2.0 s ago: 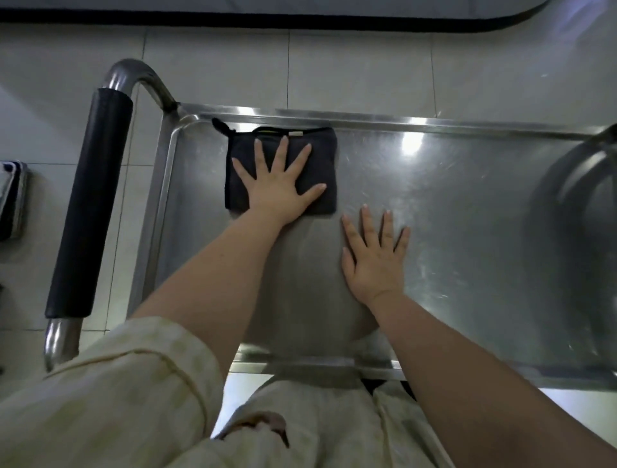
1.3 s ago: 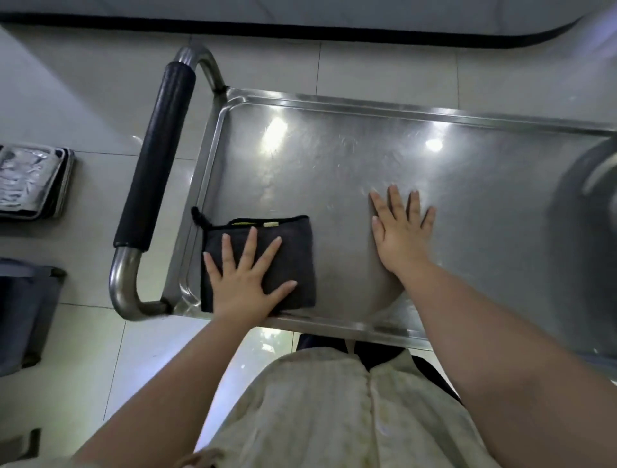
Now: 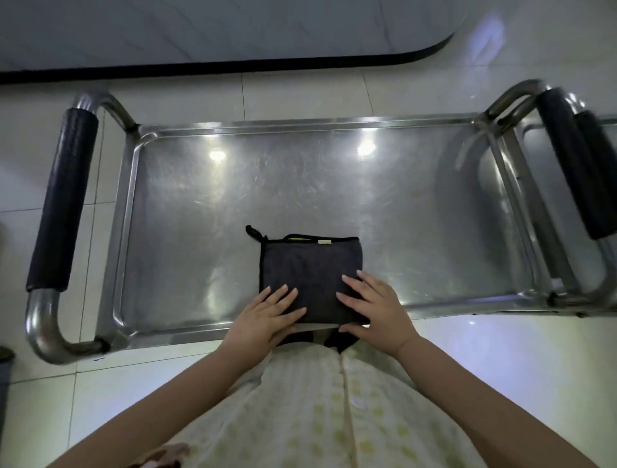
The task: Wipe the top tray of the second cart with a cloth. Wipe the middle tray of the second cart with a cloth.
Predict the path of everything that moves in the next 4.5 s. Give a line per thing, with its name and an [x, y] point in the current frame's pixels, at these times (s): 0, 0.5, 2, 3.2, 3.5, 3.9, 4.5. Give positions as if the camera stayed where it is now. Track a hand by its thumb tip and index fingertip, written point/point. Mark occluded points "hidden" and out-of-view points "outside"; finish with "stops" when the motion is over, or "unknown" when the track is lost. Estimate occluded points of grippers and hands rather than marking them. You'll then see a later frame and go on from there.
dark gray folded cloth: [311, 281] [326, 290] [379, 438] [377, 290] [425, 275] [353, 281] [353, 281]
left hand: [296, 324]/[300, 315] [292, 329]/[312, 301] [345, 432]/[345, 414] [332, 277]/[329, 259] [331, 276]/[328, 258] [321, 273]/[317, 256] [323, 278]/[319, 261]
right hand: [339, 327]/[339, 299] [364, 297]/[366, 292] [407, 433]/[406, 432] [358, 290]/[353, 274] [408, 268]/[413, 254] [334, 281]/[332, 264] [334, 281]/[333, 264]

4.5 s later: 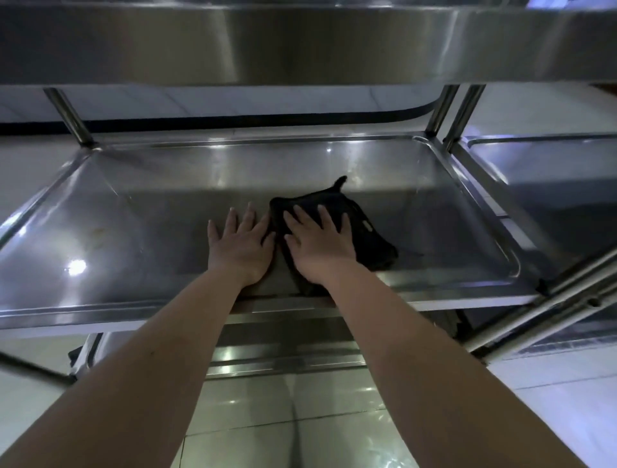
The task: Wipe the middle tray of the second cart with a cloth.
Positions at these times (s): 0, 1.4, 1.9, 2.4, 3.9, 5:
dark gray folded cloth: [328, 238] [334, 199] [347, 195] [435, 193] [381, 168] [338, 213]
left hand: [272, 229]/[267, 206] [274, 203]/[270, 180] [275, 201]/[272, 180] [275, 201]/[270, 179] [289, 180]/[283, 161] [251, 191]/[257, 172]
right hand: [290, 231]/[290, 207] [302, 192]/[303, 175] [310, 185]/[314, 169] [400, 178]/[407, 165] [348, 155]/[354, 143] [300, 205]/[304, 186]

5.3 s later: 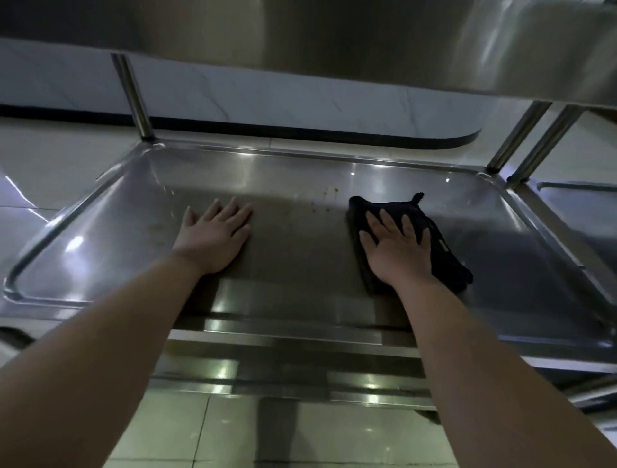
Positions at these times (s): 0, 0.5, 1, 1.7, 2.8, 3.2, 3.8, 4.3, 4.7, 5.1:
dark gray folded cloth: [405, 244] [313, 226] [361, 212] [410, 245] [293, 290] [286, 288] [230, 274] [71, 271] [155, 282] [113, 233]
left hand: [248, 224]/[250, 202] [239, 226]/[241, 201] [243, 227]/[243, 201] [252, 233]/[249, 206] [227, 226]/[235, 204] [321, 290]/[315, 253] [271, 277]/[267, 243] [119, 266]/[112, 236] [196, 287]/[202, 248] [151, 233]/[148, 205]
right hand: [364, 231]/[370, 210] [275, 216]/[280, 197] [321, 196]/[331, 184] [368, 223]/[382, 206] [243, 278]/[260, 248] [321, 276]/[323, 250] [284, 281]/[293, 247] [250, 292]/[260, 252] [225, 282]/[240, 243] [240, 273]/[251, 238]

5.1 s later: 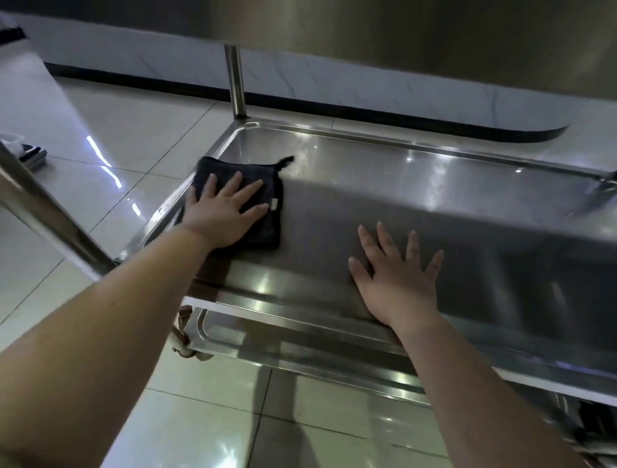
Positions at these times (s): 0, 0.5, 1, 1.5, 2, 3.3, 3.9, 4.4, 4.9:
dark gray folded cloth: [233, 204] [231, 203] [336, 174] [232, 167] [362, 166] [468, 202] [351, 235] [427, 286] [425, 283]
left hand: [267, 207]/[262, 180] [265, 206]/[260, 179] [362, 183]/[364, 160] [258, 165]/[252, 147] [392, 171]/[385, 152] [505, 213]/[498, 188] [389, 244]/[382, 210] [438, 313]/[433, 274] [381, 313]/[386, 308]
right hand: [353, 256]/[362, 223] [343, 218]/[351, 193] [343, 217]/[363, 190] [339, 221]/[350, 191] [338, 225]/[347, 191] [445, 269]/[438, 236] [431, 273]/[435, 238] [460, 282]/[453, 275] [423, 330]/[421, 314]

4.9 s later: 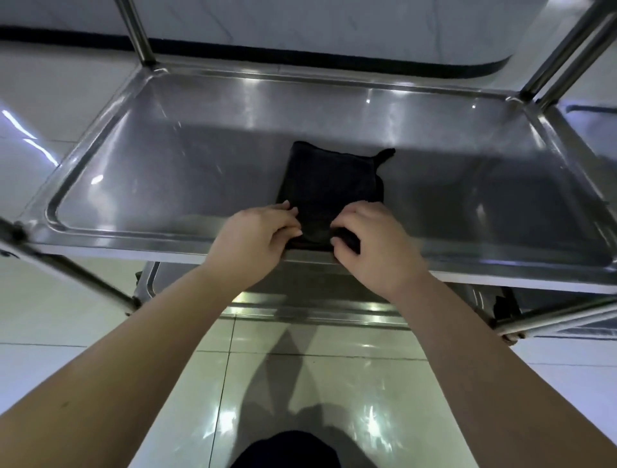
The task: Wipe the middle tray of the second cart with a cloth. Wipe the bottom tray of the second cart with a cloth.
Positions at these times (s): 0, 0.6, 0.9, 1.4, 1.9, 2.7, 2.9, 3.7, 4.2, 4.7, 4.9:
dark gray folded cloth: [330, 197] [341, 201] [341, 204] [516, 261] [457, 378] [435, 303] [444, 289] [450, 254] [430, 246] [384, 249] [435, 248]
left hand: [293, 227]/[299, 224] [283, 193]/[289, 166] [310, 178]/[317, 146] [463, 220]/[456, 206] [425, 362]/[425, 355] [373, 277]/[371, 255] [367, 276]/[363, 256] [361, 272]/[359, 252] stops
right hand: [331, 237]/[331, 225] [297, 228]/[306, 215] [361, 172]/[347, 157] [612, 248]/[616, 209] [494, 382]/[490, 372] [422, 308]/[416, 286] [425, 285]/[422, 265] [428, 244]/[435, 230] [409, 238]/[412, 223] [366, 247]/[364, 230] [413, 239]/[417, 225]

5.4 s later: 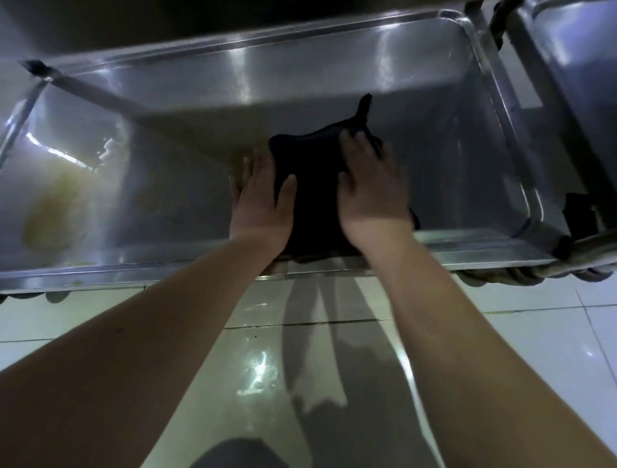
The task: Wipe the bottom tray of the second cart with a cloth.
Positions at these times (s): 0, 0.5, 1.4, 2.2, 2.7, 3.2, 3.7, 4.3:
dark gray folded cloth: [333, 191] [268, 190] [212, 188] [291, 127] [164, 150] [174, 159] [216, 147] [106, 161]
left hand: [284, 174]/[263, 146] [291, 188]/[278, 149] [244, 187]/[231, 148] [331, 138]/[334, 111] [199, 154]/[196, 128] [211, 163]/[206, 132] [243, 150]/[249, 126] [139, 163]/[136, 136]
right hand: [344, 174]/[345, 131] [364, 204]/[368, 171] [352, 201]/[359, 163] [312, 180]/[348, 140] [298, 178]/[308, 145] [226, 196]/[233, 160] [230, 199]/[260, 159] [146, 218]/[154, 179]

